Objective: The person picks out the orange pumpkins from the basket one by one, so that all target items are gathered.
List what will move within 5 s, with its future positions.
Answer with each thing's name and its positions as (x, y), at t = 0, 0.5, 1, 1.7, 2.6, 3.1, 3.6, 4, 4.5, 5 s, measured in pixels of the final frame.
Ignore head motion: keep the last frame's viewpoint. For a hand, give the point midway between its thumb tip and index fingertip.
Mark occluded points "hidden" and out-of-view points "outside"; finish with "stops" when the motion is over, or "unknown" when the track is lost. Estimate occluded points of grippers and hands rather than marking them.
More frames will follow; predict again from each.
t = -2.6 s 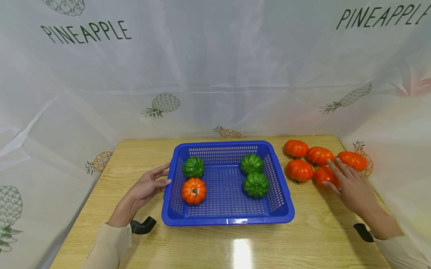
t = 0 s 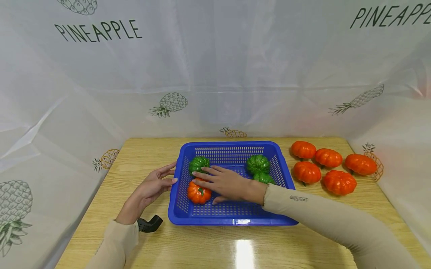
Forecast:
orange toy pumpkin: (199, 191) (199, 193) (207, 190) (250, 174) (307, 171) (350, 175) (374, 181) (377, 186) (368, 190) (365, 188)
right hand: (202, 196) (198, 197) (208, 192) (255, 177) (317, 175) (363, 178) (383, 181) (386, 187) (377, 190) (375, 188)

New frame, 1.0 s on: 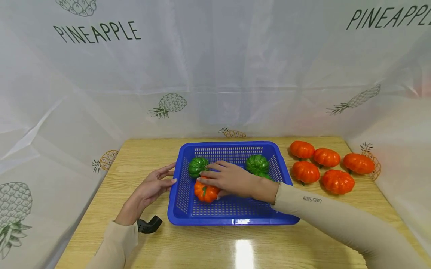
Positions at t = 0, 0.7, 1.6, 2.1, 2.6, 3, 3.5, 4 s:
orange toy pumpkin: (207, 190) (249, 174) (305, 171) (348, 174) (371, 180) (375, 185) (366, 189) (362, 187)
right hand: (207, 192) (254, 177) (315, 174) (360, 177) (380, 180) (383, 186) (375, 189) (373, 187)

